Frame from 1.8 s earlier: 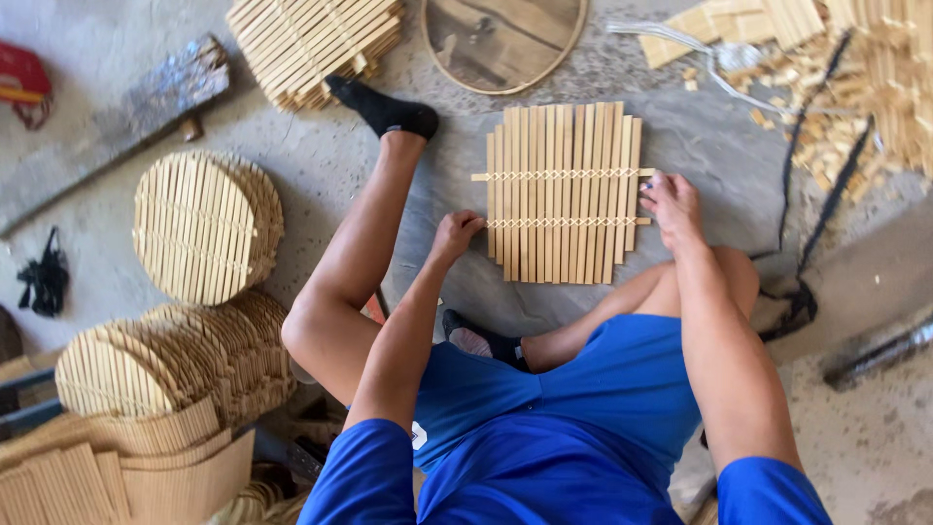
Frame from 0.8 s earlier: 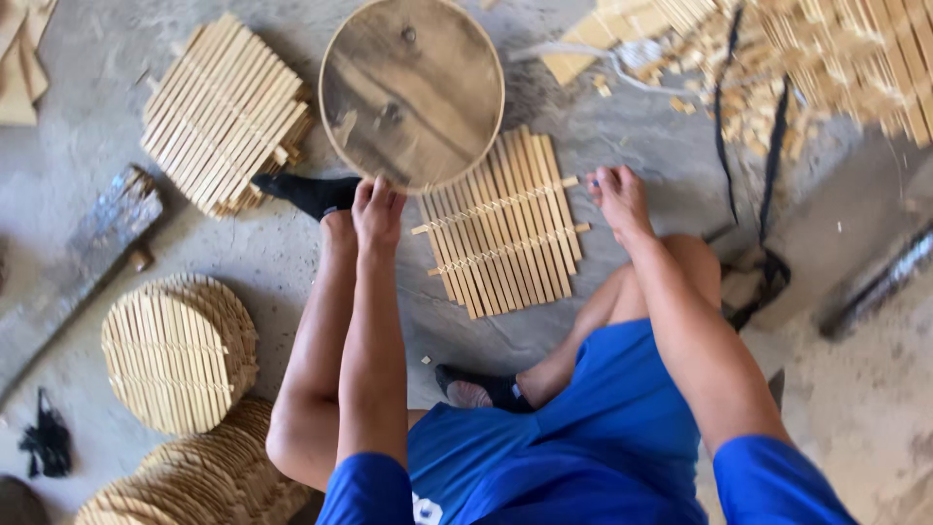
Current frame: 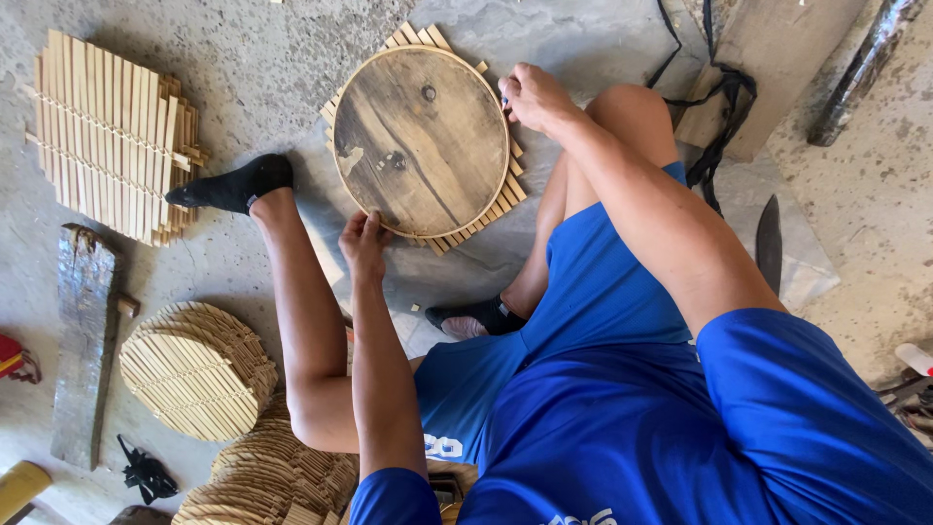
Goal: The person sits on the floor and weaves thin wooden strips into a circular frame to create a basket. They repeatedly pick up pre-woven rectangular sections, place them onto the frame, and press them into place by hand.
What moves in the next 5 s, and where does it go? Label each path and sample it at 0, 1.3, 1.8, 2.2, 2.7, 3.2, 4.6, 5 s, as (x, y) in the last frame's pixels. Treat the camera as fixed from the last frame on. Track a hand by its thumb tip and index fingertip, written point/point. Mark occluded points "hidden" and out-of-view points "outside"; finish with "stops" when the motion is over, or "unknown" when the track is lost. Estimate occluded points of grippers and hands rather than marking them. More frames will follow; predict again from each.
round wooden disc template: (421, 141) (418, 139) (409, 169) (397, 172) (392, 171) (390, 162) (404, 152) (409, 165)
small blue pen: (506, 102) (517, 89) (531, 102) (531, 94) (525, 97) hidden (513, 91) (519, 97)
left hand: (372, 215)/(370, 213) (354, 210)/(358, 208) (355, 229)/(357, 228) (356, 227)/(357, 225) (353, 228)/(353, 225) stops
right hand: (505, 79)/(512, 89) (520, 68)/(516, 76) (528, 86)/(531, 97) (531, 79)/(533, 92) (525, 80)/(527, 94) (519, 86)/(520, 89) stops

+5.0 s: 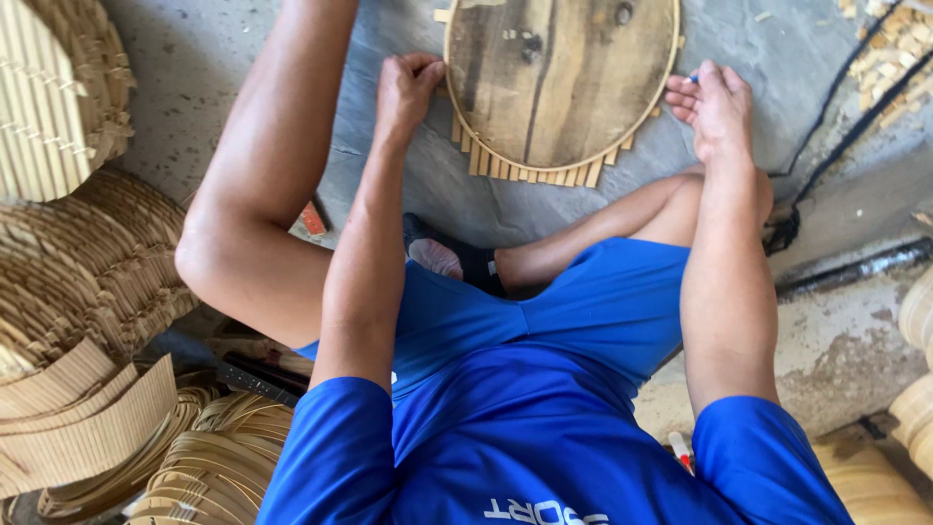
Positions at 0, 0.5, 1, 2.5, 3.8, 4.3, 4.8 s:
round wooden disc template: (561, 55) (559, 48) (571, 31) (558, 15) stops
small blue pen: (692, 79) (689, 77) (707, 67) hidden hidden (694, 14) (669, 76)
left hand: (441, 64)/(440, 62) (437, 68)/(434, 65) (442, 40)/(438, 40) (557, 47)/outside (560, 88)/outside (567, 103)/outside (567, 95)/outside
right hand: (709, 61)/(696, 76) (704, 61)/(693, 76) (723, 51)/(709, 62) outside outside (701, 13)/(702, 10) (672, 76)/(673, 77)

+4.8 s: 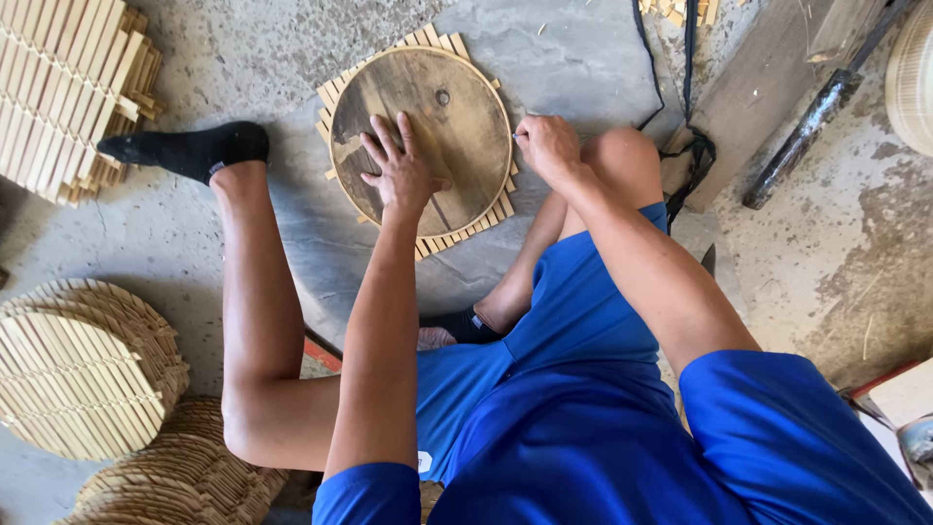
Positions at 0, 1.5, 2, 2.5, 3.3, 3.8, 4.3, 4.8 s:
small blue pen: (518, 136) hidden hidden hidden hidden hidden hidden (491, 94)
left hand: (453, 187)/(398, 112) (415, 155)/(387, 107) (416, 160)/(387, 104) (419, 158)/(390, 105) (419, 160)/(390, 110) (404, 162)/(387, 123) (427, 195)/(383, 122) (402, 180)/(364, 119)
right hand: (519, 135)/(521, 134) (344, 242)/(340, 236) (360, 253)/(352, 249) (377, 258)/(369, 254) (382, 262)/(375, 257) (444, 249)/(441, 247) (503, 201)/(494, 203) (503, 108)/(493, 92)

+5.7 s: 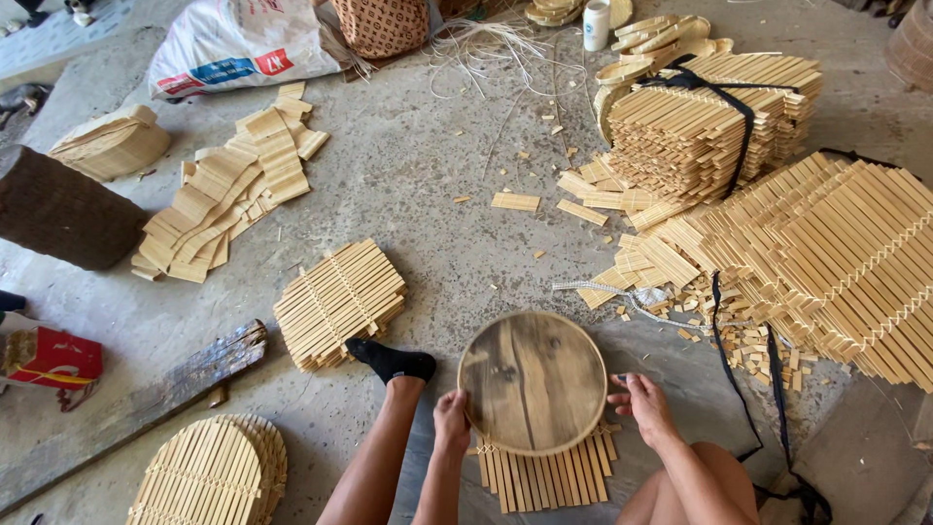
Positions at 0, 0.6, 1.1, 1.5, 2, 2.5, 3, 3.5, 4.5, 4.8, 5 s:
round wooden disc template: (532, 382) (526, 266) (526, 266) (526, 266) (526, 266) (526, 266) (526, 266) (526, 266) (526, 266) (526, 266) (563, 244)
woven bamboo slat mat: (542, 437) (542, 437) (539, 410) (515, 392) (336, 276) (341, 270) (404, 259) stops
woven bamboo slat mat: (867, 270) (867, 270) (867, 270) (867, 270) (867, 270) (867, 270) (867, 270) (901, 257) (568, 403) (567, 378) (567, 378)
small blue pen: (620, 379) (612, 392) (607, 391) (622, 400) (642, 411) (634, 398) (583, 387) (605, 384) (652, 378) stops
left hand: (463, 381)/(467, 384) (466, 357)/(458, 351) (476, 406)/(477, 415) (449, 398)/(447, 400) (349, 314)/(344, 309) (342, 314)/(340, 311) (655, 294)/(659, 304) (822, 284)/(814, 279) (485, 368)/(485, 365) (512, 307)/(517, 306) (516, 295)/(522, 297)
right hand: (629, 371)/(615, 373) (619, 381)/(613, 389) (610, 378)/(601, 385) (627, 382)/(614, 386) (647, 404)/(637, 408) (641, 395)/(632, 398) (589, 383)/(583, 388) (603, 394)/(599, 395) (663, 372)/(657, 377) stops

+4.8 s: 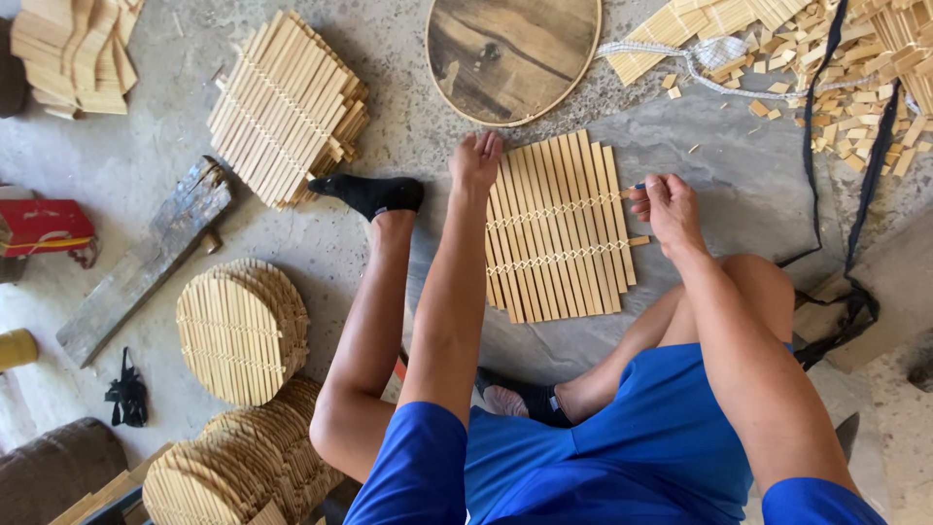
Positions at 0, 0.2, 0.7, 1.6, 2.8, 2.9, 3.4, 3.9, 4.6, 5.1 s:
round wooden disc template: (513, 41) (512, 30) (497, 122) (533, 206) (535, 199) (536, 199) (532, 202) (540, 197) (546, 200) (547, 200)
small blue pen: (639, 187) (640, 188) (646, 175) (633, 184) (636, 176) (637, 177) (646, 178) (662, 178) stops
left hand: (468, 133)/(476, 129) (471, 115)/(479, 115) (433, 190)/(438, 191) (460, 248)/(460, 248) (467, 251)/(467, 249) (464, 249)/(466, 247) (453, 255)/(454, 253) (457, 250)/(457, 249) (452, 239)/(450, 238) (450, 236)/(448, 235)
right hand: (649, 177)/(641, 186) (651, 178)/(643, 187) (658, 167)/(649, 174) (641, 174)/(646, 179) (650, 161)/(643, 173) (649, 162)/(641, 174) (656, 168)/(648, 181) (667, 163)/(660, 177) stops

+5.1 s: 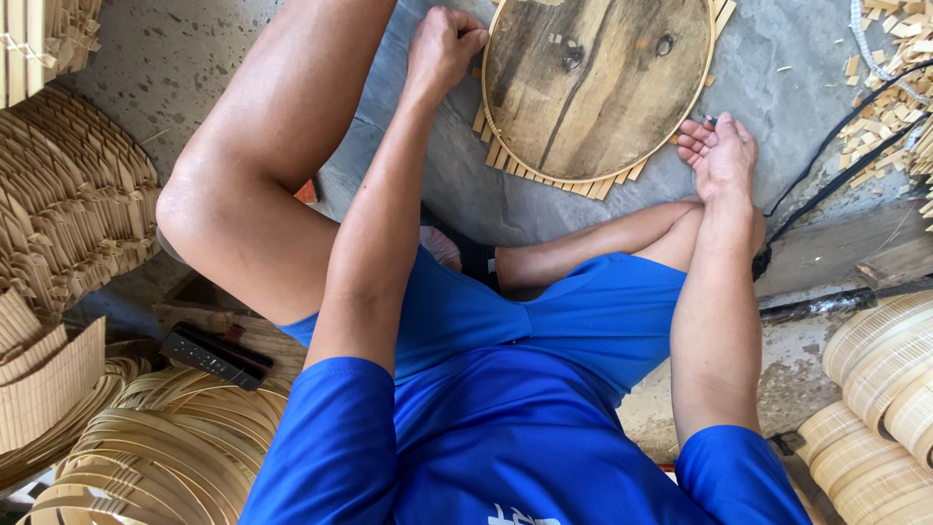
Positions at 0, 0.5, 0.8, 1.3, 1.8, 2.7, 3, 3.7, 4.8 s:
round wooden disc template: (598, 66) (599, 62) (590, 49) (585, 35) (592, 20) (582, 37) (584, 47) stops
small blue pen: (710, 122) (709, 122) (706, 114) (719, 102) (739, 83) (716, 84) (730, 96) outside hidden
left hand: (485, 32)/(480, 28) (491, 31)/(486, 26) (500, 23)/(494, 19) (509, 16)/(505, 12) (515, 14)/(510, 8) (503, 11)/(501, 11) (500, 7)/outside (585, 38)/outside (578, 38)/outside
right hand: (731, 113)/(709, 123) (727, 114)/(709, 121) (726, 112)/(708, 113) (744, 97)/(720, 102) (767, 75)/(740, 83) (743, 77)/(716, 88) (753, 93)/(731, 98) outside outside

